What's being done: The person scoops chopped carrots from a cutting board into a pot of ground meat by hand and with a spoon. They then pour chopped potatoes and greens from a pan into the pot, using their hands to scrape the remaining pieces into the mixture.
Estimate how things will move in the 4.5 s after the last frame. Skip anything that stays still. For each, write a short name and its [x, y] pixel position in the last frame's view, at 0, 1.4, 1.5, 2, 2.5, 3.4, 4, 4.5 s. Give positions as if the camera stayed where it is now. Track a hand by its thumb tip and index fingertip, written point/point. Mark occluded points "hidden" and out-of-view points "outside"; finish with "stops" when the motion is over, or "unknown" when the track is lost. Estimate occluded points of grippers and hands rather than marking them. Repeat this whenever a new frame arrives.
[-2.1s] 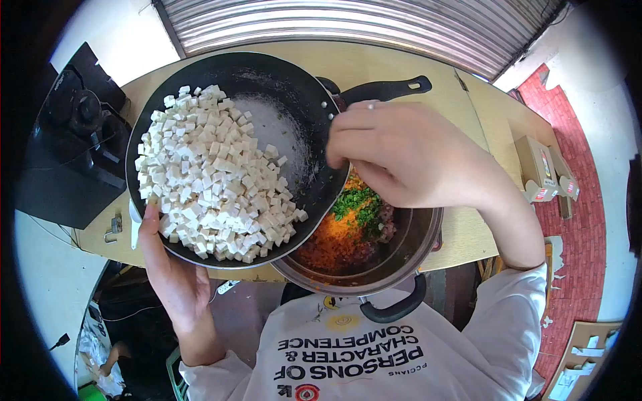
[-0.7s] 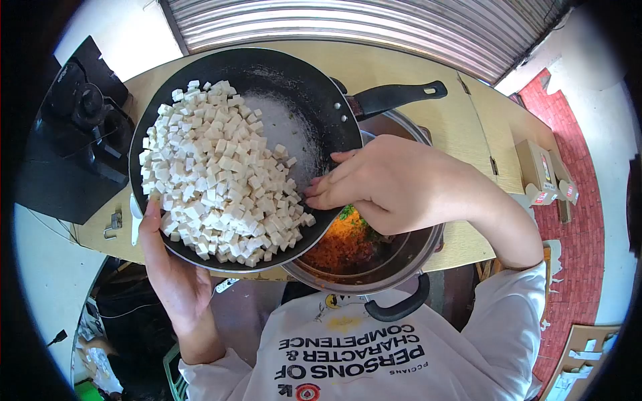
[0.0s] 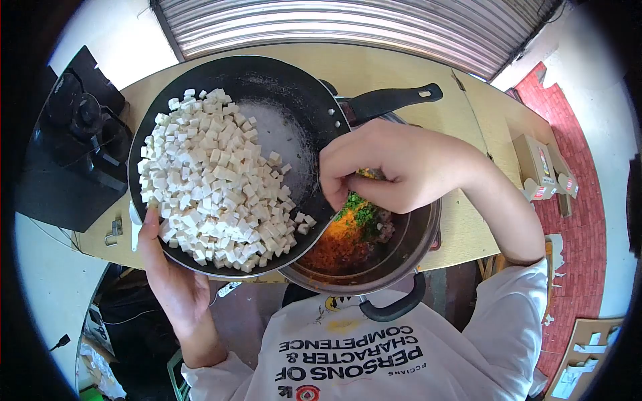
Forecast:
black frying pan: [241, 165] [247, 166] [249, 166] [247, 165] [250, 167] [247, 164] [252, 163] [255, 158]
diced white potatoes: [216, 183] [219, 184] [220, 184] [220, 183] [223, 184] [220, 181] [224, 179] [225, 174]
left hand: [144, 217]/[167, 187] [149, 214]/[172, 183] [147, 215]/[171, 183] [148, 215]/[171, 186] [152, 214]/[176, 184] [149, 213]/[172, 184] [155, 206]/[181, 177] [153, 203]/[177, 174]
right hand: [362, 188]/[349, 198] [386, 211]/[350, 206] [386, 206]/[362, 206] [354, 161]/[335, 151] [363, 209]/[342, 205] [379, 163]/[365, 162] [369, 228]/[337, 211] [374, 214]/[366, 211]

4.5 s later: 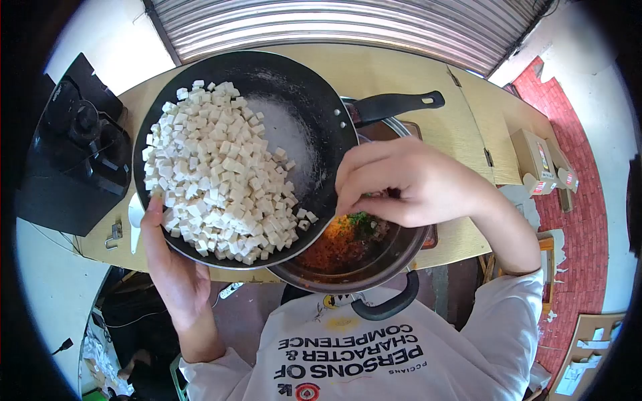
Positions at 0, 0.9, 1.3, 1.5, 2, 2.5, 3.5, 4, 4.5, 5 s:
black frying pan: [246, 159] [296, 109] [339, 122] [349, 123] [376, 112] [384, 113] [384, 116] [388, 109] [388, 107] [392, 101]
diced white potatoes: [218, 176] [285, 121] [313, 130] [323, 134] [345, 119] [350, 122] [352, 127] [354, 123] [354, 129] [353, 137]
left hand: [148, 206]/[171, 177] [193, 128]/[223, 108] [240, 136]/[269, 113] [247, 137]/[271, 126] [213, 135]/[227, 111] [258, 159]/[244, 134] [268, 142]/[275, 110] stops
right hand: [362, 212]/[353, 209] [412, 173]/[401, 148] [491, 77]/[459, 79] [488, 87]/[473, 109] [526, 102]/[506, 121] [547, 112]/[522, 132] [542, 108]/[516, 131] [547, 109]/[522, 131] [543, 106]/[520, 128] [551, 109]/[526, 129]

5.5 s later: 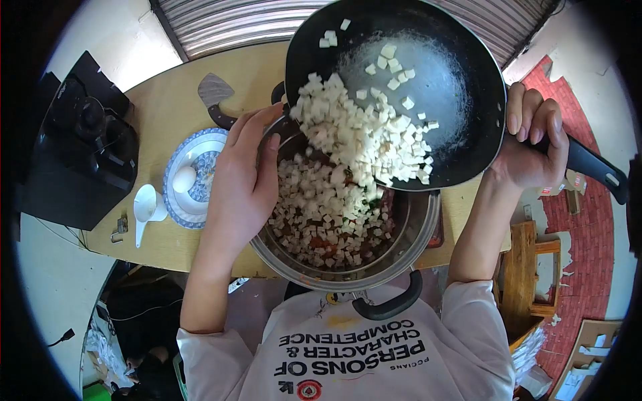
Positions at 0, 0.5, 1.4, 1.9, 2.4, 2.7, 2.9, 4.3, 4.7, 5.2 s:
black frying pan: [395, 94] [392, 97] [382, 99] [379, 103] [372, 106] [372, 100] [372, 101] [379, 85] [374, 87] [373, 86]
diced white potatoes: [346, 155] [344, 190] [332, 222] stops
left hand: [269, 138]/[279, 110] [279, 141]/[292, 129] [276, 144]/[284, 132] [289, 97]/[290, 65] [331, 73]/[348, 55] [337, 118]/[373, 98] [318, 140]/[356, 128] [331, 141]/[345, 134] [341, 161]/[355, 148] [340, 164]/[380, 147]
right hand: [562, 118]/[543, 141] [561, 156]/[539, 167] [551, 213]/[531, 210] [563, 169]/[541, 185] [563, 167]/[536, 184] [560, 163]/[532, 178] [561, 167]/[536, 183] [578, 203]/[546, 203] [574, 192]/[542, 193] [574, 169]/[536, 178]

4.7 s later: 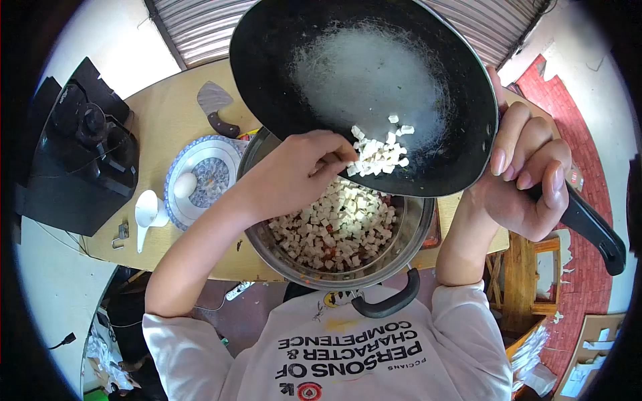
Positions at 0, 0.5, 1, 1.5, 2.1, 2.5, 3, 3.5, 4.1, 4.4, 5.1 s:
black frying pan: [364, 92] [364, 90] [366, 103] [371, 102] [385, 96] [382, 91] [403, 77] [467, 67] [362, 80] [354, 82] [353, 81]
left hand: [337, 164]/[350, 152] [335, 167]/[374, 149] [323, 197]/[355, 181] [337, 161]/[381, 145] [326, 221]/[361, 203] [331, 197]/[369, 176] [300, 216]/[313, 209] [305, 212]/[309, 207] [302, 217]/[291, 214] [297, 218]/[290, 214] [255, 188]/[240, 166]
right hand: [560, 181]/[529, 185] [558, 158]/[523, 170] [553, 159]/[521, 180] [550, 166]/[518, 184] [548, 157]/[519, 176] [555, 165]/[521, 181] [573, 200]/[543, 201] [539, 122]/[536, 128] [432, 88]/[425, 92] [413, 78]/[409, 82] [435, 165]/[438, 170]

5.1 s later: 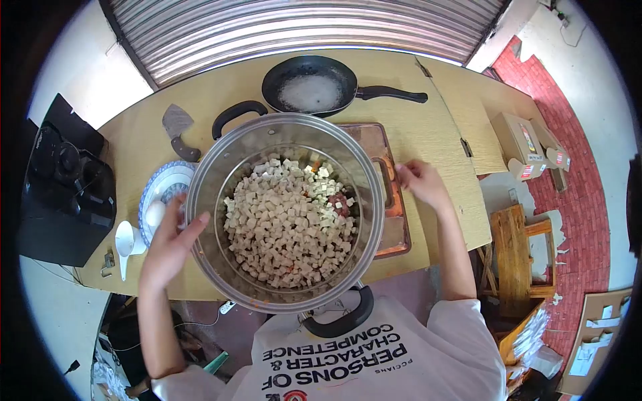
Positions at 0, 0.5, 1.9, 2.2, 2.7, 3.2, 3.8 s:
black frying pan: [310, 87] [310, 87] [310, 87] [310, 87] [310, 87] [315, 80] [401, 155]
steel pot with black handles: [285, 213] [283, 211] [272, 206] stops
worn brown cutting board: [386, 190] [385, 192] [405, 190] [401, 180] [397, 171] stops
left hand: [204, 217]/[193, 195] [208, 244]/[210, 231] [207, 246]/[218, 241] [208, 247]/[214, 237] [206, 250]/[210, 238] [206, 248]/[214, 245] [203, 248]/[207, 248]
right hand: [398, 166]/[403, 169] [392, 185]/[405, 178] [468, 175]/[476, 172] [464, 165]/[473, 163] [456, 127]/[468, 116] [391, 98]/[399, 91] [457, 222]/[466, 212]

